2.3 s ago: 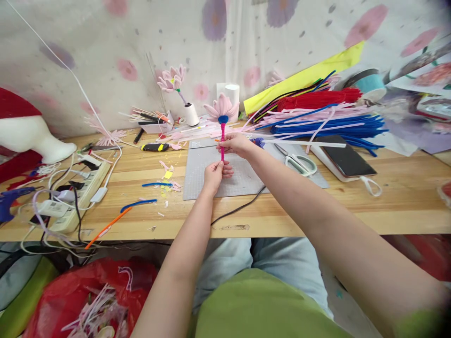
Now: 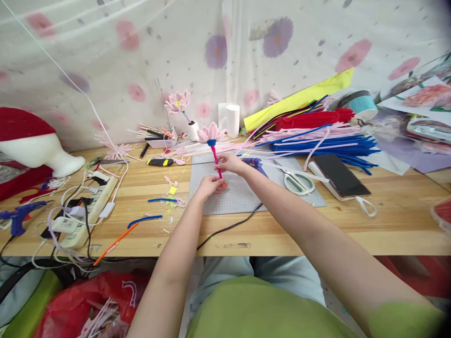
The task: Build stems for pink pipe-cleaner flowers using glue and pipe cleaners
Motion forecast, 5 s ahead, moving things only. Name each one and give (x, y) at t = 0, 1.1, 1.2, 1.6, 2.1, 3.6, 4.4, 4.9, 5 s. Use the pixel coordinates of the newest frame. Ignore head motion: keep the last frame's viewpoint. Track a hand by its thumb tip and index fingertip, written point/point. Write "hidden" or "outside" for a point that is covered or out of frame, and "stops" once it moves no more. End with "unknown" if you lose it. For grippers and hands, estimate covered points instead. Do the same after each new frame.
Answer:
pink pipe-cleaner flower with blue base and magenta stem: (214, 150) (192, 151) (198, 151) (197, 151) (204, 144) (219, 144) (211, 150) (203, 152) (207, 151)
left hand: (227, 179)/(225, 182) (221, 170)/(219, 174) (221, 171)/(220, 175) (220, 173)/(219, 176) (219, 173)/(219, 175) (223, 177)/(221, 179) (222, 178)/(221, 178) (216, 174)/(214, 172) (217, 174)/(216, 171)
right hand: (215, 168)/(216, 164) (221, 175)/(222, 178) (222, 176)/(222, 179) (222, 178)/(221, 179) (223, 179)/(220, 178) (221, 165)/(222, 164) (215, 170)/(214, 165) (211, 169)/(209, 165) (213, 169)/(210, 162)

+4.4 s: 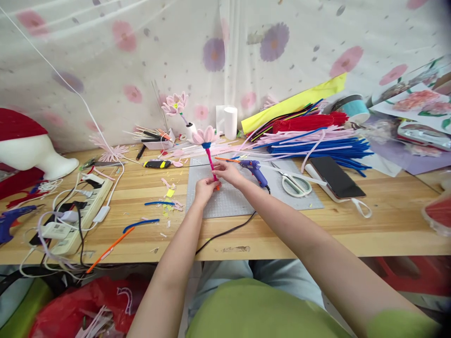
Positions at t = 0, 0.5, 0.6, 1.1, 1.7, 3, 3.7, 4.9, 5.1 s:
pink pipe-cleaner flower with blue base and magenta stem: (209, 152) (201, 154) (205, 153) (195, 160) (190, 171) (184, 180) stops
blue hot glue gun: (255, 169) (255, 169) (255, 169) (255, 169) (255, 169) (255, 169) (252, 158) (236, 174) (236, 174)
left hand: (220, 181)/(219, 181) (214, 177)/(212, 175) (215, 176)/(214, 173) (215, 176)/(210, 175) (215, 178)/(209, 177) (207, 175)/(202, 177) stops
right hand: (213, 172)/(212, 167) (209, 172)/(207, 168) (211, 172)/(208, 165) (221, 183)/(220, 184) (221, 183)/(220, 183) (235, 185)/(235, 186) (246, 166)/(246, 165) (231, 180)/(233, 181) (231, 181)/(233, 181)

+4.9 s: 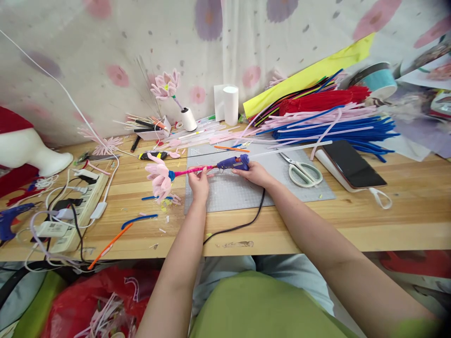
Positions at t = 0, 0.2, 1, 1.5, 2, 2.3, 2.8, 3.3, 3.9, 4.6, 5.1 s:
blue hot glue gun: (237, 164) (237, 164) (237, 164) (237, 164) (237, 164) (247, 157) (270, 150) (267, 154) stops
right hand: (232, 171)/(234, 171) (231, 172)/(234, 172) (232, 171)/(234, 172) (232, 172)/(234, 171) (232, 172)/(234, 172) (241, 165)/(246, 168) (262, 154)/(269, 156) (251, 170)/(259, 171) (220, 165)/(223, 167) (220, 168)/(222, 169) (219, 169)/(223, 168)

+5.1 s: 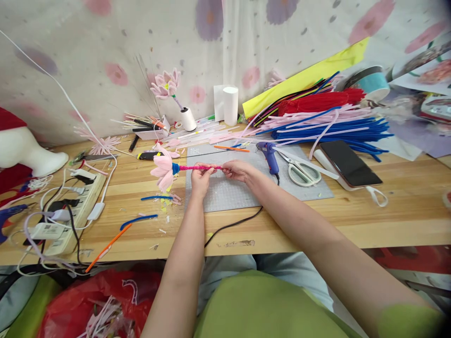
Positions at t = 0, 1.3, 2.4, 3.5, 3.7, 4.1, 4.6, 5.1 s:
pink pipe-cleaner flower with blue base and magenta stem: (182, 168) (175, 159) (187, 141) (189, 152) (193, 153) (184, 156) (171, 166) (172, 172)
short orange pipe cleaner: (231, 148) (231, 148) (216, 156) (223, 175) (225, 175) (225, 170) (216, 170) (218, 169)
left hand: (214, 167)/(208, 167) (211, 166)/(208, 165) (214, 168)/(214, 167) (221, 172)/(221, 171) (222, 171)/(220, 168) (221, 170)/(217, 166) (213, 167)/(211, 167) (215, 166)/(212, 167)
right hand: (219, 169)/(223, 168) (214, 171)/(217, 174) (218, 156)/(219, 157) (222, 167)/(224, 168) (222, 166)/(224, 168) (222, 168)/(224, 171) (218, 173)/(216, 176) (219, 174)/(217, 177)

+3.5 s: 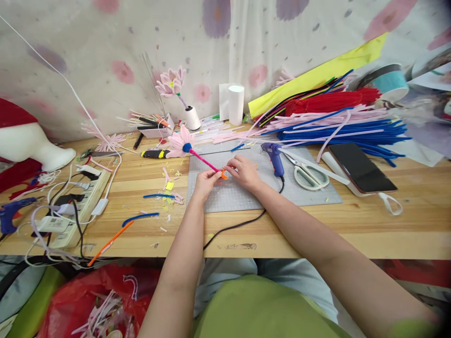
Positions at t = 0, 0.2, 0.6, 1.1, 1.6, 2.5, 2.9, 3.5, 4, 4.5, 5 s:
pink pipe-cleaner flower with blue base and magenta stem: (192, 151) (196, 152) (187, 155) (173, 165) (174, 170) (177, 165) (174, 167) (177, 165) (177, 166) (177, 164) (182, 160)
short orange pipe cleaner: (226, 176) (228, 175) (228, 170) (219, 170) (222, 169) (224, 169) (222, 170) (223, 169) (225, 168) (223, 172) (223, 172)
left hand: (224, 172)/(224, 171) (225, 171)/(223, 168) (224, 170)/(220, 166) (216, 167)/(214, 167) (218, 166)/(215, 166) (222, 170)/(217, 169) stops
right hand: (225, 167)/(227, 168) (225, 166)/(227, 168) (225, 168)/(227, 171) (220, 173)/(219, 176) (222, 175)/(220, 177) (226, 165)/(224, 169) (224, 169)/(223, 172) (227, 166)/(225, 169) (228, 164)/(227, 167) (226, 169)/(225, 172) (224, 175)/(221, 179)

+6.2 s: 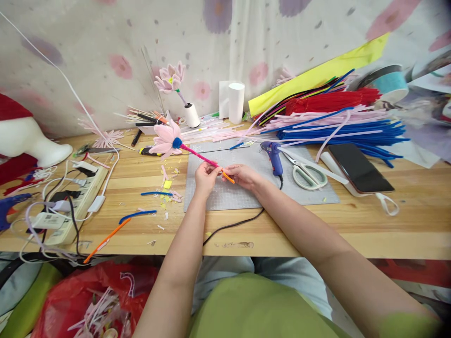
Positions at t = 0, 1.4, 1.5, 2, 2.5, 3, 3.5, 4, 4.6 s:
pink pipe-cleaner flower with blue base and magenta stem: (183, 146) (188, 141) (183, 148) (187, 142) (188, 140) (183, 143) (177, 154) (176, 156) (183, 154)
short orange pipe cleaner: (228, 177) (224, 178) (221, 169) (223, 171) stops
left hand: (223, 167)/(217, 163) (215, 161)/(212, 165) (214, 160)/(212, 164) (218, 163)/(215, 167) (218, 162)/(217, 164) (214, 161)/(212, 165) stops
right hand: (222, 172)/(222, 175) (222, 172)/(221, 175) (221, 176)/(219, 176) (223, 177)/(220, 174) (221, 172)/(222, 174) (232, 169)/(227, 169) (224, 170)/(227, 166) (227, 177)/(230, 169) (229, 178)/(232, 172)

